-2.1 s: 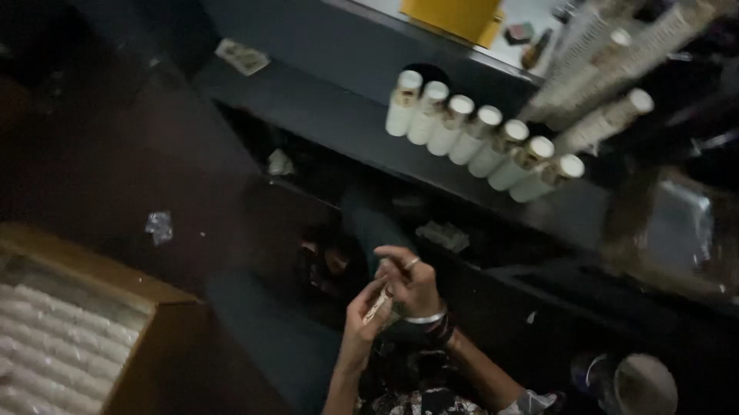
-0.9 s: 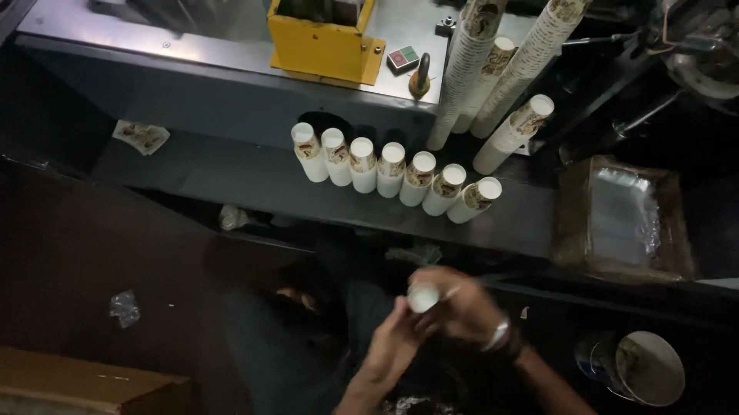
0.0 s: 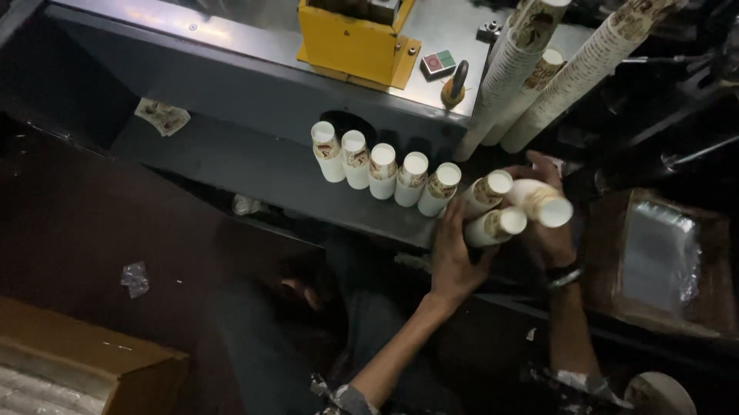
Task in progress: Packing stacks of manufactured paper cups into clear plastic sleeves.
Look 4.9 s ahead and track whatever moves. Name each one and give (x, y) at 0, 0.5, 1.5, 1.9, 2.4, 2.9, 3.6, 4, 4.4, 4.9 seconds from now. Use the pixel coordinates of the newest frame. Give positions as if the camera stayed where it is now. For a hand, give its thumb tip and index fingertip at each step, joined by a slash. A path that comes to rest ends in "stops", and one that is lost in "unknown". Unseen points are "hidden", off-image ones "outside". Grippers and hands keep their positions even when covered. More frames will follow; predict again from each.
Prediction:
medium stack of paper cups: (536, 202) (548, 212) (473, 228) (469, 224) (468, 223) (473, 221) (481, 214) (424, 216) (380, 182) (372, 186)
short stack of paper cups: (483, 196) (486, 210) (378, 211) (304, 172) stops
short stack of paper cups: (494, 228) (482, 244) (402, 247) (340, 189) stops
left hand: (498, 247)/(460, 202) (480, 259)/(457, 203) (404, 237)/(370, 208) (358, 199)/(278, 187) (344, 210)/(280, 193) (339, 211)/(314, 204) (389, 227)/(363, 196) (408, 246)/(382, 215) (366, 211)/(338, 194) (361, 220)/(339, 207)
right hand: (506, 200)/(530, 154) (491, 228)/(512, 190) (432, 246)/(445, 217) (425, 242)/(437, 219) (419, 241)/(434, 215) (418, 239)/(433, 216) (428, 229)/(451, 205) (398, 232)/(421, 204) (348, 201)/(369, 175) (383, 195)/(411, 170)

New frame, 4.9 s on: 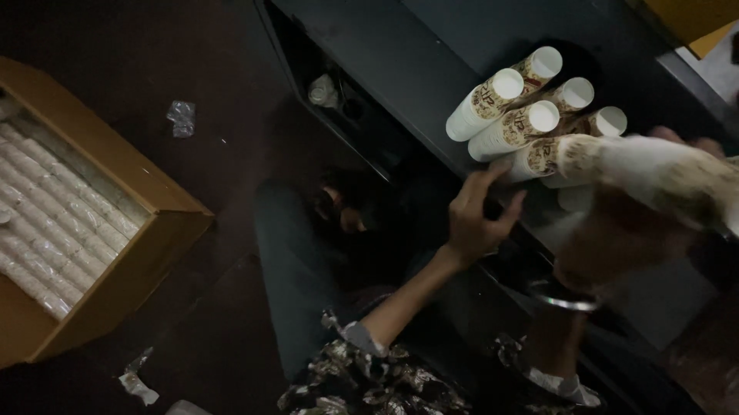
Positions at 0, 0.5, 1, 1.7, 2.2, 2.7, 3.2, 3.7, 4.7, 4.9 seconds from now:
medium stack of paper cups: (543, 158) (526, 167) stops
small bunch of nested paper cups: (670, 179) (665, 276) outside hidden hidden hidden hidden hidden hidden hidden
tall stack of paper cups: outside outside outside outside (701, 164) (690, 202) (688, 285) (672, 230) (624, 247) (628, 251)
left hand: (518, 194)/(504, 167) (409, 243)/(403, 228) (411, 245)/(408, 231) (501, 267)/(498, 239) (563, 228)/(546, 192) (563, 223)/(535, 192) (571, 275)/(565, 241) (585, 245)/(570, 215) (490, 300)/(485, 290) (491, 298)/(496, 285)
right hand: (571, 181)/(629, 169) (624, 271)/(675, 268) outside (700, 268)/outside (567, 215)/(631, 186) (653, 240)/(685, 211) (640, 281)/(680, 279) (597, 236)/(639, 229) (603, 249)/(649, 236) (619, 255)/(664, 243)

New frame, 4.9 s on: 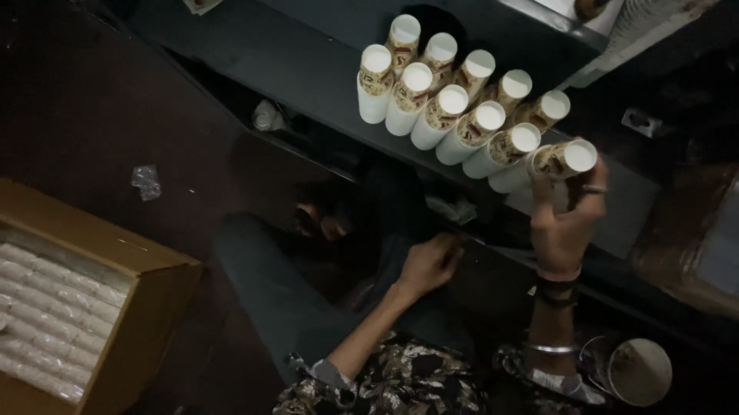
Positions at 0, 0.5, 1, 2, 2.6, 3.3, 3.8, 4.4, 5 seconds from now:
tall stack of paper cups: (552, 165) (639, 163) (609, 134) stops
bundle of clear plastic sleeves: outside outside outside outside (295, 292) (375, 288) (359, 288) (313, 285) (314, 297)
clear plastic sleeve: hidden hidden hidden hidden hidden hidden hidden (430, 250) (374, 293)
left hand: (460, 252)/(462, 239) (463, 252)/(466, 241) (467, 252)/(468, 242) (471, 260)/(471, 248) (281, 256)/(295, 251) (349, 306)/(356, 286) (363, 286)/(370, 287) (348, 282)/(346, 270) (332, 285)/(342, 293)
right hand: (536, 170)/(571, 146) (604, 168)/(662, 146) (608, 173)/(674, 144) outside (348, 384)/(324, 340) (399, 231)/(391, 223) (381, 248)/(380, 236) (442, 230)/(431, 229) (388, 241)/(372, 248)

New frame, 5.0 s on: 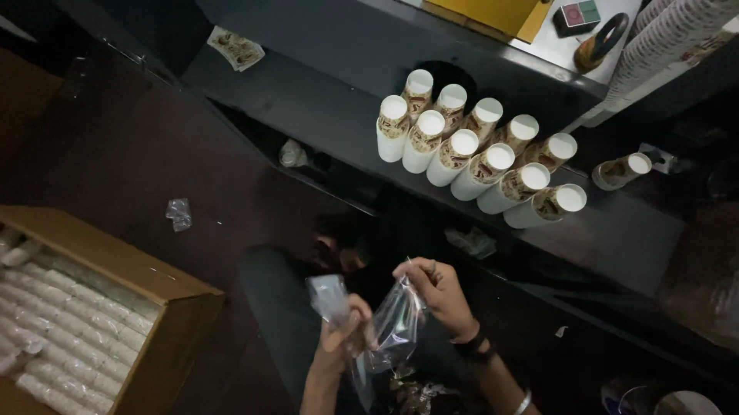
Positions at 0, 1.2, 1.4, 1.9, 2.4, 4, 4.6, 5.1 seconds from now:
short stack of paper cups: (545, 206) (545, 206) (545, 206) (536, 217) (396, 386) hidden hidden hidden
bundle of clear plastic sleeves: (338, 323) (420, 342) (432, 266) (471, 252) (383, 318) (359, 279) (373, 295) (344, 313)
clear plastic sleeve: (396, 320) (432, 375) (471, 304) (522, 220) (390, 385) hidden hidden hidden
left hand: (355, 311)/(364, 320) (415, 357)/(419, 352) (473, 278)/(479, 277) (491, 236)/(492, 232) (399, 326)/(402, 320) (368, 294)/(357, 266) (368, 313)/(361, 294) (362, 321)/(371, 326)
right hand: (410, 269)/(395, 275) (430, 352)/(423, 351) (510, 275)/(504, 276) (532, 213)/(546, 200) (419, 336)/(410, 352) unknown

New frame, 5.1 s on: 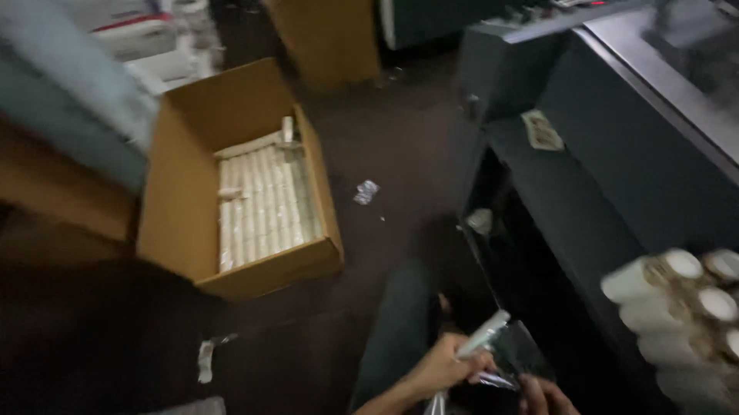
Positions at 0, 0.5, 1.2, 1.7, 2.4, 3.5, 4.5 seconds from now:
bundle of clear plastic sleeves: (471, 348) (487, 379) (456, 359) (476, 369) outside outside hidden
clear plastic sleeve: (515, 355) (519, 400) (538, 397) (505, 399) outside outside hidden
left hand: (493, 366)/(491, 378) (506, 389)/(502, 398) (481, 384)/(478, 380) (500, 401)/(503, 399) outside outside unknown
right hand: (529, 394)/(529, 377) (536, 390)/(529, 402) (596, 408)/(611, 394) (542, 389)/(534, 373) outside outside (548, 399)/(556, 379)

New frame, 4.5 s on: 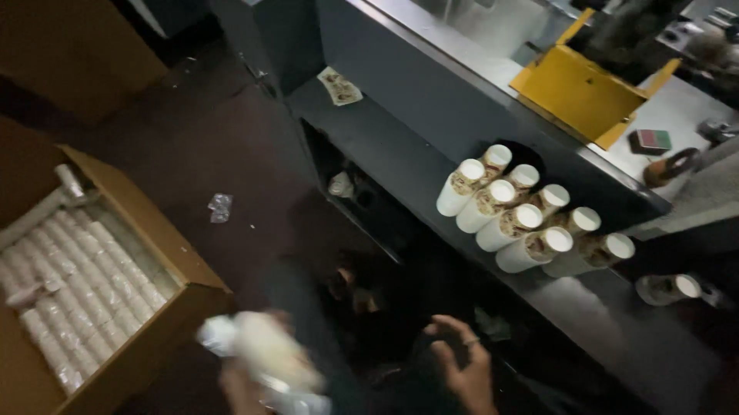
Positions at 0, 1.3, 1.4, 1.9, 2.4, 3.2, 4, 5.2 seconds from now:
short stack of paper cups: (533, 250) (533, 250) (533, 250) (533, 250) (533, 250) (534, 267) outside (130, 330)
bundle of clear plastic sleeves: hidden (378, 350) (363, 342) (373, 355) (400, 380) (474, 274) (375, 351) (166, 370)
clear plastic sleeve: hidden (421, 359) (428, 393) (413, 376) outside (533, 265) outside (128, 337)
right hand: (433, 341)/(433, 318) (440, 342)/(429, 339) (443, 340)/(423, 338) (435, 341)/(422, 342) (407, 391)/(405, 399) (552, 263)/(555, 250) (397, 359)/(391, 365) (457, 327)/(430, 315)

